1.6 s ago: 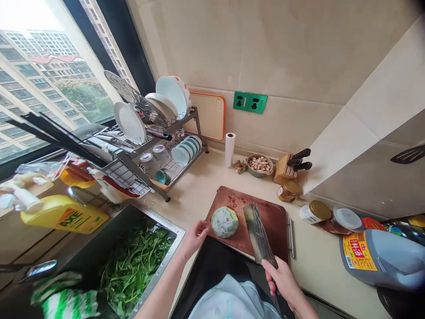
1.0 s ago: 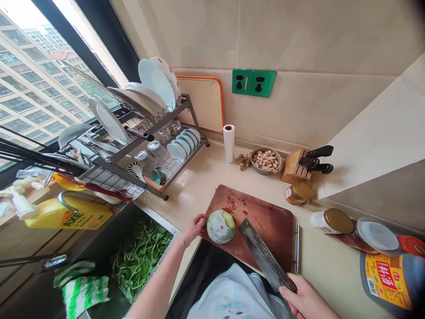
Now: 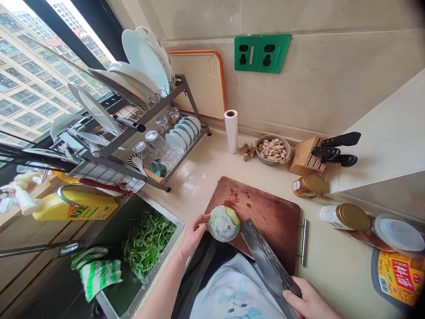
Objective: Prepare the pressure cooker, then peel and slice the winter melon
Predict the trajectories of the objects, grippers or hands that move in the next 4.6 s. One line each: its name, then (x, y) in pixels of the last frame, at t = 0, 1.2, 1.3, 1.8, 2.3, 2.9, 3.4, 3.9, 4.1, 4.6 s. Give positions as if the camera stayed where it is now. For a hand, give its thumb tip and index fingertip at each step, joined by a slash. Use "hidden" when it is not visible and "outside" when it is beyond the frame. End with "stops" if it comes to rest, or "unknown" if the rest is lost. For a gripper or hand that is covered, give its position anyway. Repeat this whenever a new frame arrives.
steel cleaver with black handle: (267, 261) (285, 246) (286, 243) (283, 244) (259, 238) (267, 242) (262, 236) (259, 225) stops
winter melon chunk: (224, 223) (262, 244) (267, 247) (260, 245) (240, 228) (243, 233) (242, 232) (242, 230) (241, 228) (240, 227)
left hand: (209, 223)/(214, 218) (261, 257)/(265, 247) (261, 252)/(261, 241) (264, 258)/(250, 230) (241, 243)/(234, 213) (250, 251)/(241, 217) (250, 246)/(241, 213) (249, 241)/(238, 209) (247, 236)/(236, 207) (251, 238)/(237, 209)
right hand: (278, 289)/(287, 298) (297, 274)/(301, 284) (298, 275)/(304, 286) (283, 271)/(285, 281) (262, 254)/(260, 260) (283, 279)/(283, 288) (280, 274)/(278, 276) (276, 257)/(275, 258) (274, 251)/(271, 250) (273, 248)/(270, 244)

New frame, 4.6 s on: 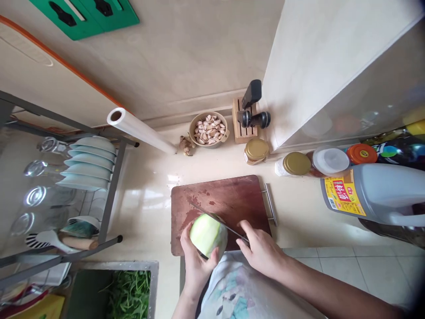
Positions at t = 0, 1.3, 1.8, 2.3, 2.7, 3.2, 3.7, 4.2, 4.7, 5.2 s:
steel cleaver with black handle: (222, 224) (226, 227) (221, 221) (216, 216) (201, 211) (210, 211) (213, 213) (190, 250) (191, 242) (191, 241)
winter melon chunk: (209, 235) (210, 236) (206, 233) (202, 232) (202, 235) (186, 246) (187, 245) (191, 237) (191, 232) (189, 232)
right hand: (242, 240)/(239, 237) (248, 248)/(247, 250) (236, 234)/(234, 234) (231, 230)/(228, 227) (225, 230)/(222, 224) (226, 227)/(226, 224) (222, 225)/(225, 223) (228, 259)/(215, 237) (227, 253)/(215, 233) (225, 250)/(214, 230)

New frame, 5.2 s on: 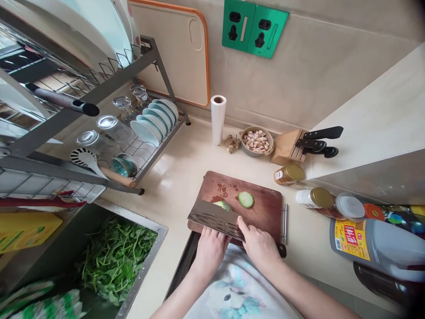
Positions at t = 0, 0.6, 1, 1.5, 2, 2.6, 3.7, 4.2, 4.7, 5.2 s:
steel cleaver with black handle: (216, 220) (217, 216) (215, 215) (214, 207) (219, 206) (215, 202) (231, 214) (240, 214) (239, 212) (217, 225)
winter melon chunk: (220, 211) (219, 208) (218, 206) (219, 210) (219, 206) (218, 205) (226, 222) (226, 222) (226, 222) (223, 214)
left hand: (229, 233)/(227, 230) (230, 227)/(228, 225) (230, 222)/(228, 222) (233, 220)/(228, 215) (232, 217)/(228, 210) (227, 213)/(228, 206) (236, 207)/(236, 208) (243, 203)/(239, 207) (229, 187)/(230, 187) (212, 230)/(212, 237)
right hand: (248, 239)/(240, 219) (251, 229)/(240, 216) (249, 230)/(237, 213) (242, 218)/(237, 215) (248, 215)/(243, 215) (241, 211)/(237, 211) (247, 222)/(243, 216) (255, 223)/(250, 215) (256, 237)/(253, 234) (240, 265)/(235, 240)

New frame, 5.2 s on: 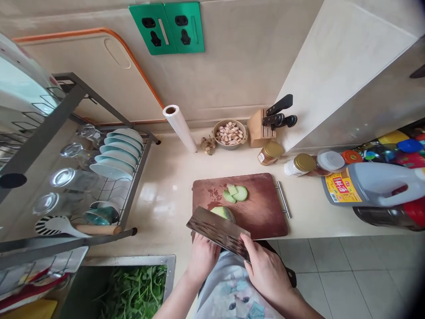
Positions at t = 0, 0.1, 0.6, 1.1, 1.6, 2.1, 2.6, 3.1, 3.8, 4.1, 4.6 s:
steel cleaver with black handle: (218, 231) (218, 231) (219, 230) (218, 225) (216, 219) (217, 216) (217, 213) (217, 206) (219, 208) (218, 206) (216, 204)
left hand: (215, 239)/(218, 245) (214, 241)/(218, 246) (216, 241)/(218, 248) (220, 240)/(222, 244) (227, 236)/(227, 233) (231, 231)/(229, 228) (232, 226)/(229, 219) (233, 230)/(228, 215) (230, 229)/(228, 214) (231, 229)/(228, 213) (216, 239)/(220, 211)
right hand: (252, 260)/(240, 238) (251, 261)/(240, 238) (248, 257)/(241, 236) (248, 248)/(240, 230) (248, 241)/(239, 228) (247, 235)/(240, 228) (249, 226)/(242, 224) (243, 219)/(237, 217) (248, 221)/(245, 221) (244, 216)/(241, 217) (241, 216)/(239, 217)

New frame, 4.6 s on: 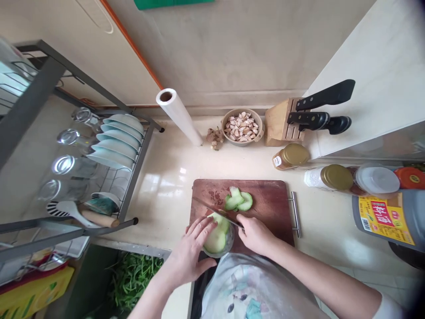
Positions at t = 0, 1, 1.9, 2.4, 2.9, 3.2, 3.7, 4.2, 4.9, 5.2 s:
steel cleaver with black handle: (216, 211) (231, 231) (206, 245) (208, 240) (199, 237) (200, 235) (203, 230) (197, 226) (198, 217) (200, 210)
winter melon chunk: (216, 235) (212, 240) (205, 232) (204, 230) (208, 233) stops
left hand: (211, 254)/(218, 224) (209, 273)/(206, 251) (211, 266)/(212, 265) (211, 265)/(212, 263) (218, 261)/(215, 255) (225, 255)/(218, 248) (228, 245)/(216, 233) (228, 241)/(216, 228) stops
right hand: (242, 229)/(240, 230) (252, 260)/(247, 260) (245, 255)/(234, 240) (243, 253)/(234, 238) (234, 247)/(228, 233) (236, 245)/(229, 233) (240, 236)/(233, 232) (233, 230)/(227, 227) (228, 222)/(225, 222) (228, 218)/(226, 219)

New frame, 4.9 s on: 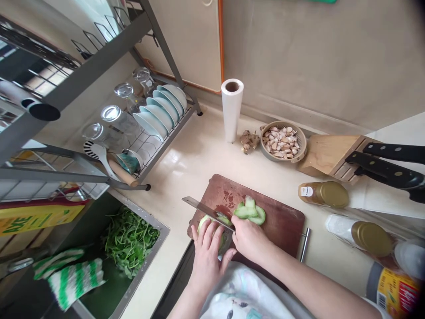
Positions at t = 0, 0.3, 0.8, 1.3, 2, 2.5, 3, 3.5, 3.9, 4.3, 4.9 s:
steel cleaver with black handle: (207, 212) (209, 205) (215, 227) (207, 232) (205, 219) (210, 223) (205, 217) (205, 210) (224, 221) (210, 246) (208, 244)
winter melon chunk: (214, 232) (213, 230) (215, 234) (212, 229) (212, 234) (210, 233) (209, 230) (209, 232) (209, 240) (215, 236) (214, 235)
left hand: (230, 248)/(224, 227) (230, 250)/(224, 228) (224, 254)/(219, 237) (224, 251)/(220, 242) (224, 251)/(219, 229) (222, 247)/(218, 230) (222, 247)/(218, 228) (217, 251)/(215, 230) (208, 247)/(215, 242) (201, 254)/(199, 264) (199, 254)/(203, 261)
right hand: (236, 230)/(232, 228) (234, 225)/(232, 224) (252, 244)/(248, 242) (248, 238)/(241, 237) (239, 228)/(236, 227) (242, 229)/(239, 230) (235, 226)/(233, 226) (229, 222)/(227, 224) (245, 251)/(242, 251) (230, 301)/(227, 279) (227, 302)/(222, 288)

